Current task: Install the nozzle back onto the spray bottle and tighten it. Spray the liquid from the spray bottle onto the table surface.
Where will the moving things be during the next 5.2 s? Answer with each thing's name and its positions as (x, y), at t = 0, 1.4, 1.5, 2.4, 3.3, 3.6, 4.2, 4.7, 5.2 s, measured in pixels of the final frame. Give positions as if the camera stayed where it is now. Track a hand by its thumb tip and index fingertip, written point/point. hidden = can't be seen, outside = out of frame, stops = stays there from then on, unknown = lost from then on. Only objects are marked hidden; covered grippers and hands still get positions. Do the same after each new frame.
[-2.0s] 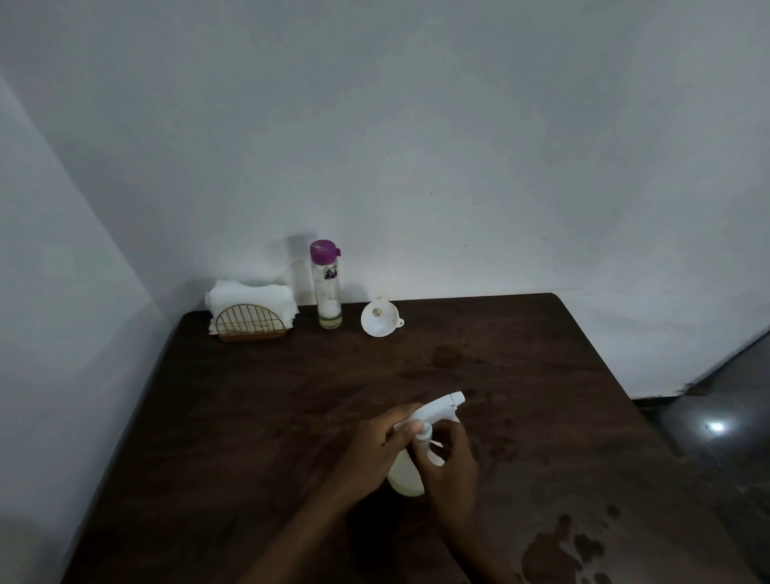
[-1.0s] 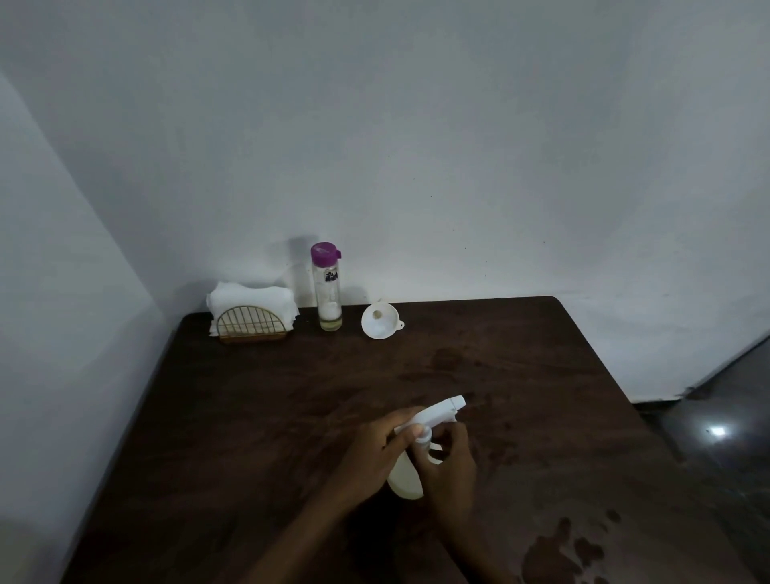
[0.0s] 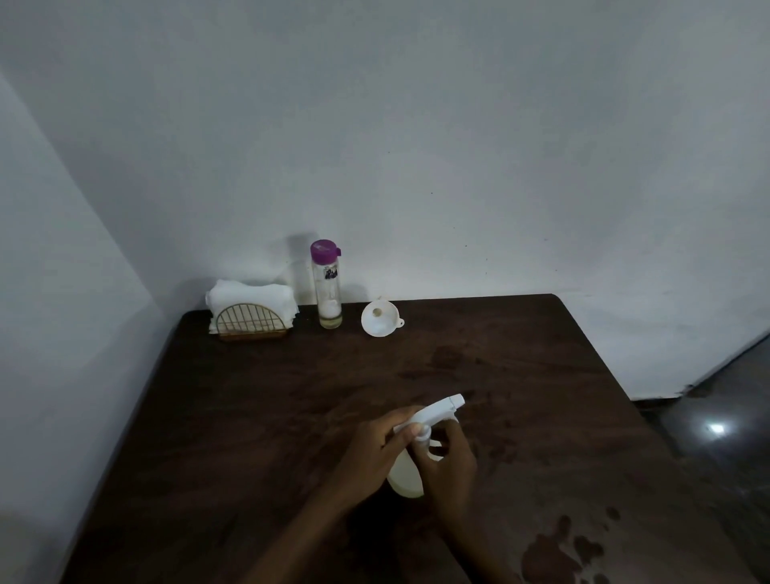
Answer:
white trigger spray nozzle: (434, 412) (430, 413) (431, 414) (427, 412) (430, 408) (448, 410) (463, 418) (441, 431) (419, 453)
translucent spray bottle: (407, 476) (409, 476) (410, 475) (409, 474) (412, 478) (417, 476) (517, 529) (504, 539) (491, 554)
left hand: (422, 422)/(429, 409) (416, 453)/(412, 392) (407, 457)/(408, 392) (421, 449)/(415, 433) (411, 439)/(404, 431) (427, 462)/(412, 423) (286, 489)/(272, 476) (284, 487)/(271, 478) (282, 488)/(271, 486)
right hand: (408, 431)/(421, 430) (411, 426)/(420, 434) (408, 435)/(420, 435) (408, 431)/(420, 437) (391, 423)/(437, 389) (424, 408)/(435, 388) (446, 420)/(432, 418) (427, 441)/(420, 452) (403, 475)/(386, 455)

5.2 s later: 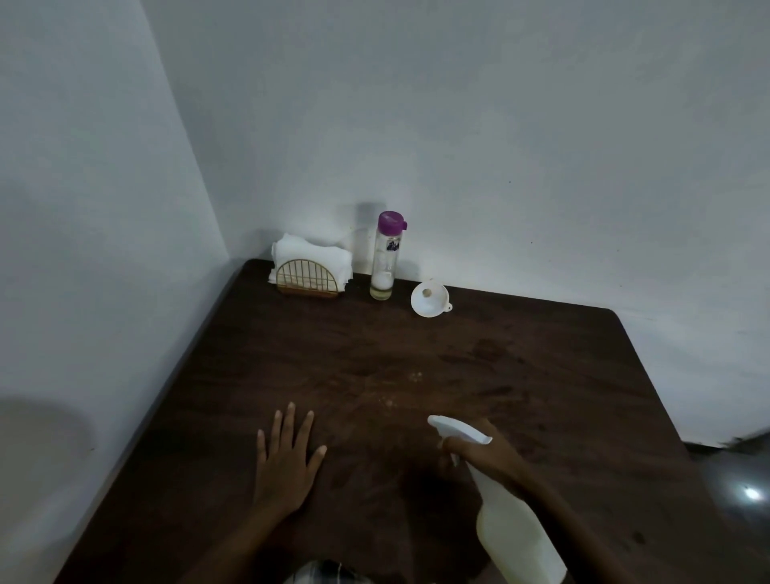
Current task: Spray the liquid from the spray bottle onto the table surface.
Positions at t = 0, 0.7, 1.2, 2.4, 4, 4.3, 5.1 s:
white trigger spray nozzle: (458, 429) (458, 456) (500, 455) (526, 447) (545, 421) (556, 350) (508, 245)
translucent spray bottle: (516, 537) (521, 560) (545, 576) (561, 579) (563, 531) (535, 404) (487, 296)
left hand: (318, 433)/(305, 431) (323, 439)/(307, 413) (323, 438)/(306, 413) (325, 439)/(308, 406) (395, 409)/(394, 385) (530, 354)/(537, 314) (492, 244)/(498, 239)
right hand: (440, 446)/(425, 424) (437, 474)/(436, 461) (473, 451)/(470, 463) (504, 437)/(497, 449) (520, 422)/(515, 429) (535, 362)/(526, 347) unknown

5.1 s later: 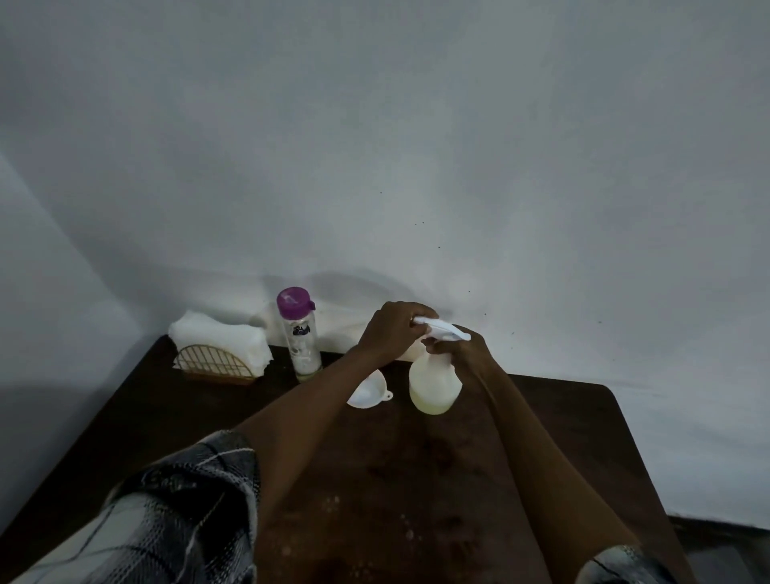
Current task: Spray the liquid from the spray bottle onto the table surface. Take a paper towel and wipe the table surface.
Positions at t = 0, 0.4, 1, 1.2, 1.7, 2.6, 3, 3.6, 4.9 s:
white paper towel: hidden hidden hidden hidden hidden (188, 321) (177, 314) (155, 395) (444, 526)
left hand: (424, 327)/(433, 318) (424, 326)/(433, 311) (272, 442)/(287, 441) (223, 433)/(237, 429) (163, 390)/(179, 367) (150, 391)/(169, 378) (152, 376)/(168, 356) (152, 375)/(159, 369) (211, 528)/(225, 508)

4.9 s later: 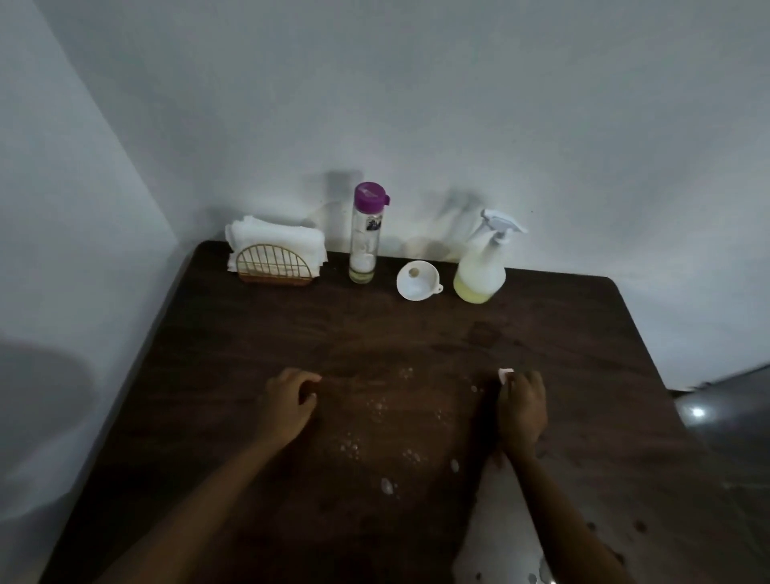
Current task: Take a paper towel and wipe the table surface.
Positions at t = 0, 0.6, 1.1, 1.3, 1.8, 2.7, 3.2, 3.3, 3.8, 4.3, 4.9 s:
white paper towel: (507, 376) (426, 390) (474, 398) (412, 432) (463, 451) (400, 441) hidden hidden hidden (398, 390) (378, 411)
left hand: (314, 393)/(321, 378) (282, 409)/(280, 372) (280, 409)/(281, 371) (266, 411)/(281, 370) (266, 415)/(281, 371) (265, 417)/(281, 372) stops
right hand: (507, 387)/(504, 388) (422, 420)/(422, 418) (477, 415)/(473, 416) (408, 464)/(404, 451) (463, 468)/(459, 466) (402, 453)/(402, 454) (363, 462)/(359, 468) (397, 417)/(384, 410) (331, 418)/(324, 412) (407, 396)/(403, 403) (385, 416)/(385, 423)

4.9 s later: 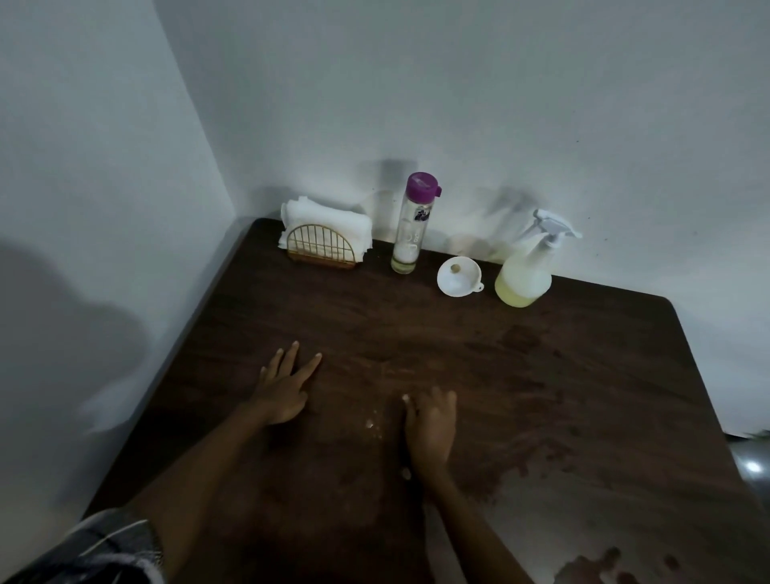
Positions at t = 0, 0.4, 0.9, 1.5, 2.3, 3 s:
white paper towel: (405, 399) (396, 383) (450, 420) (400, 476) (414, 453) hidden
right hand: (412, 405)/(410, 412) (400, 391)/(400, 391) (460, 430)/(455, 432) (403, 493)/(397, 486) (411, 469)/(412, 469) (355, 410)/(349, 404)

